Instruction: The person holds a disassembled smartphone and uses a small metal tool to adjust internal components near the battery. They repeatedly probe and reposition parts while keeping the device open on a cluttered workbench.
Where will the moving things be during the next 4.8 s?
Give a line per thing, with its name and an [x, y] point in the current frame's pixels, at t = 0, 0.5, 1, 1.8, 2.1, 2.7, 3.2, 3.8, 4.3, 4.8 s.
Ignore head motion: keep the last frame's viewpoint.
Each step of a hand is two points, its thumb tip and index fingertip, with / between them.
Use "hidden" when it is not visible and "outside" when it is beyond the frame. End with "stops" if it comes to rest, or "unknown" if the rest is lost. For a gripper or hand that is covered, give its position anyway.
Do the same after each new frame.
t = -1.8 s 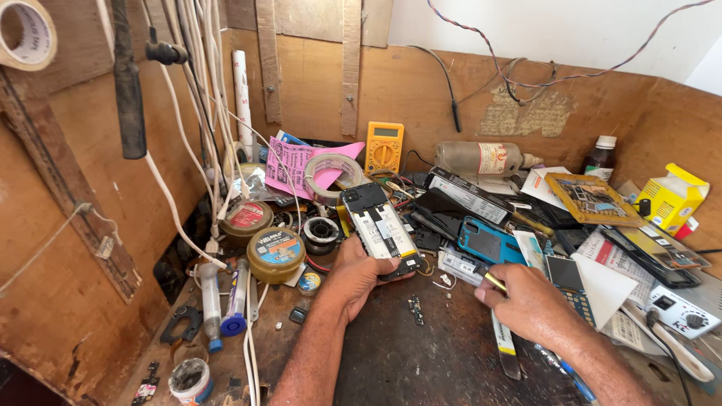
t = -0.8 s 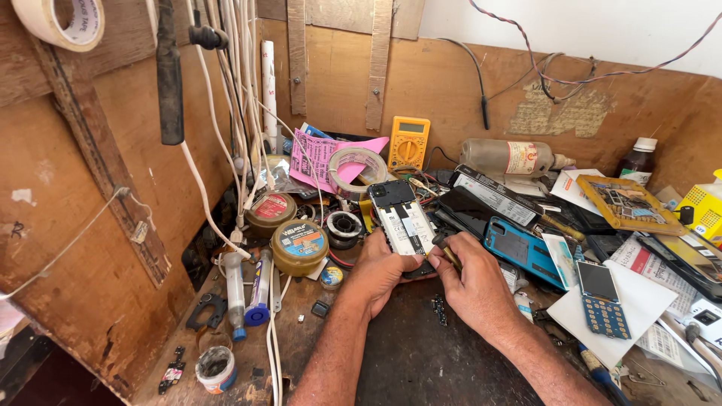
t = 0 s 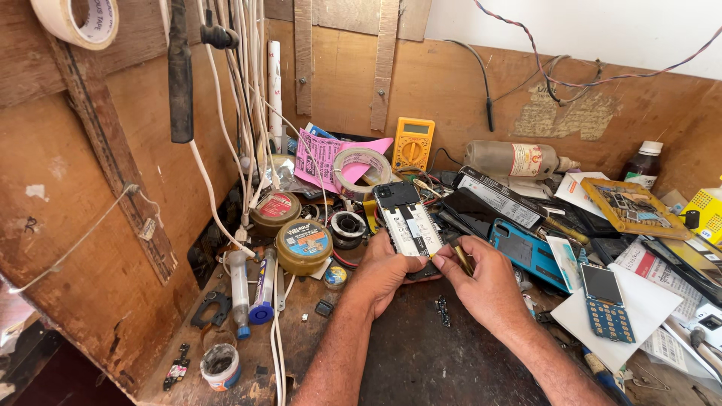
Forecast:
small brass screwdriver: [463, 258] [454, 258] [458, 257] [457, 258] [457, 257] [453, 257] [454, 257] [458, 256] [463, 255] [478, 232]
right hand: [439, 260]/[450, 261] [437, 258]/[446, 258] [438, 258]/[449, 261] [440, 261]/[449, 262] [440, 259]/[447, 260] [436, 262]/[446, 260] [439, 262]/[449, 259] [438, 260]/[446, 261] [444, 258]/[448, 259] [462, 237]/[454, 236]

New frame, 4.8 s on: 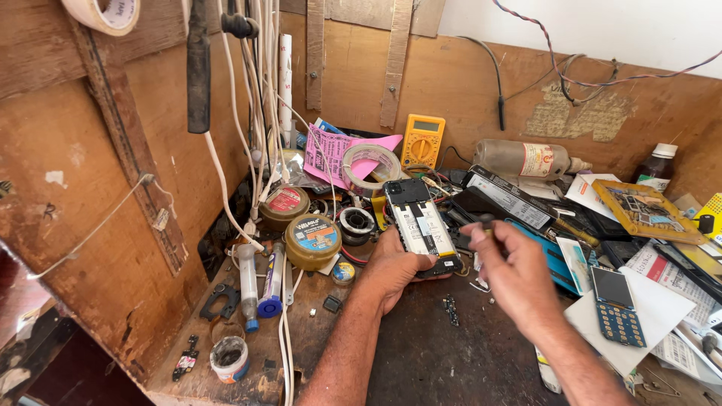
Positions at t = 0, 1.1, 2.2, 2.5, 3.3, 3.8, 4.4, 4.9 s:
small brass screwdriver: [487, 231] [480, 247] [478, 241] [470, 228] [469, 225] [465, 226] [468, 230] [469, 232]
right hand: [471, 236]/[463, 235] [479, 247]/[506, 214] [468, 236]/[490, 226] [453, 233]/[471, 218] [450, 231]/[469, 211] [447, 233]/[460, 213] [453, 234]/[469, 222] [451, 238]/[465, 224]

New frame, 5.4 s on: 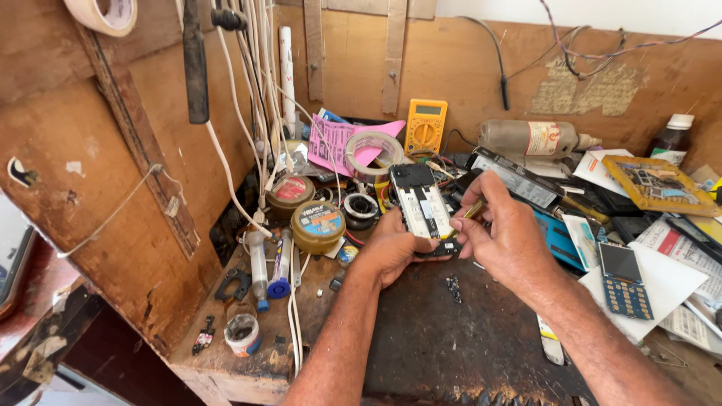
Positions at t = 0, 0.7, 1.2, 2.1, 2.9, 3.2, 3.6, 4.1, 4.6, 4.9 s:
right hand: [450, 218]/[465, 204] [452, 217]/[475, 207] [454, 219]/[475, 205] [445, 219]/[469, 204] [449, 217]/[475, 205] [448, 215]/[470, 203] [453, 215]/[482, 203] [451, 219]/[479, 206] [453, 215]/[479, 204] [461, 215]/[479, 199]

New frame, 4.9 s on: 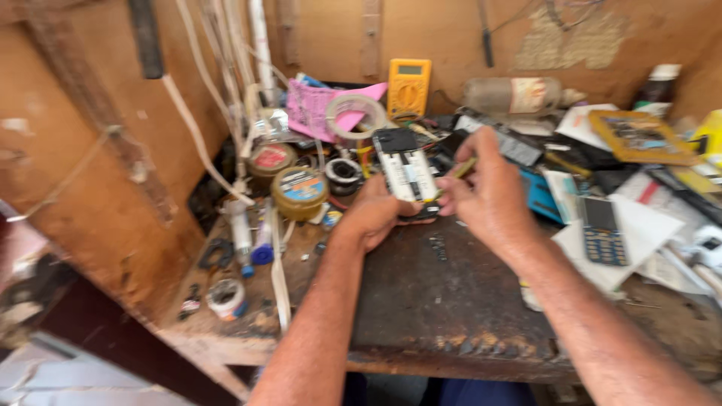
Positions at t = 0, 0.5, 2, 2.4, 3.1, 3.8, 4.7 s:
opened black smartphone: [407, 174] [409, 173] [404, 173] [405, 176] [409, 174] [413, 163] [429, 163]
small brass screwdriver: [460, 170] [458, 174] [453, 172] [454, 172] [494, 170] [485, 220] [522, 206]
left hand: [419, 208]/[424, 180] [418, 207]/[417, 173] [416, 210]/[422, 179] [417, 211]/[421, 178] [420, 210]/[415, 173] [407, 169]/[419, 160] [352, 135]/[423, 148]
right hand: [445, 175]/[462, 159] [445, 177]/[463, 165] [431, 176]/[455, 160] [432, 177]/[457, 159] [487, 165]/[511, 144] [494, 177]/[486, 183] [490, 160]/[497, 170]

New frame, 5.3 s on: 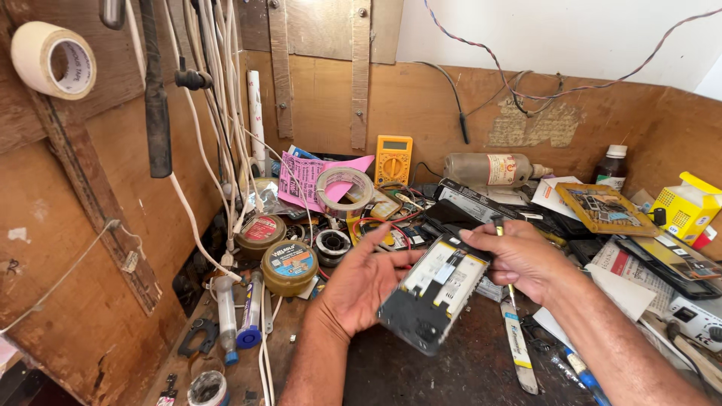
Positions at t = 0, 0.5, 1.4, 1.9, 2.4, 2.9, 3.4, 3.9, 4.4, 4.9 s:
opened black smartphone: [435, 292] [400, 276] [398, 283] [400, 293] [404, 299] stops
small brass screwdriver: [504, 259] [496, 256] [498, 321] [475, 234] [426, 218] [419, 227] [420, 230] [428, 227] [426, 227] [431, 222]
left hand: [382, 224]/[434, 254] [394, 248]/[398, 220] [391, 244]/[397, 233] [400, 243]/[409, 241] [403, 245]/[412, 245] [405, 247]/[416, 248] stops
right hand: [466, 236]/[475, 243] [479, 266]/[479, 280] [478, 330]/[485, 321] [455, 238]/[455, 247] [408, 225]/[411, 228] [405, 234]/[407, 232] [404, 238]/[405, 234] [409, 234]/[411, 235] [405, 236]/[411, 237] [409, 228]/[414, 235]

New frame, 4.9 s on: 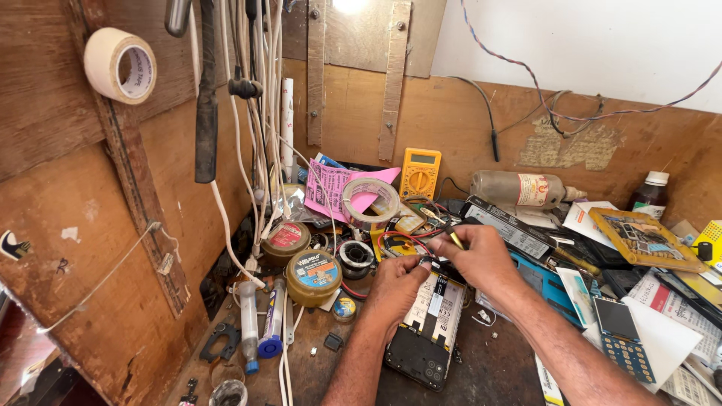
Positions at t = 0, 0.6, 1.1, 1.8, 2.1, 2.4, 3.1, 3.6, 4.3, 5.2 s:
right hand: [432, 243]/[437, 251] [464, 224]/[461, 215] [458, 235]/[466, 210] [457, 238]/[463, 217] [457, 238]/[464, 217] [458, 239]/[464, 217] [456, 235]/[463, 218] [450, 236]/[458, 221] [435, 230]/[449, 224] [432, 233]/[445, 217]

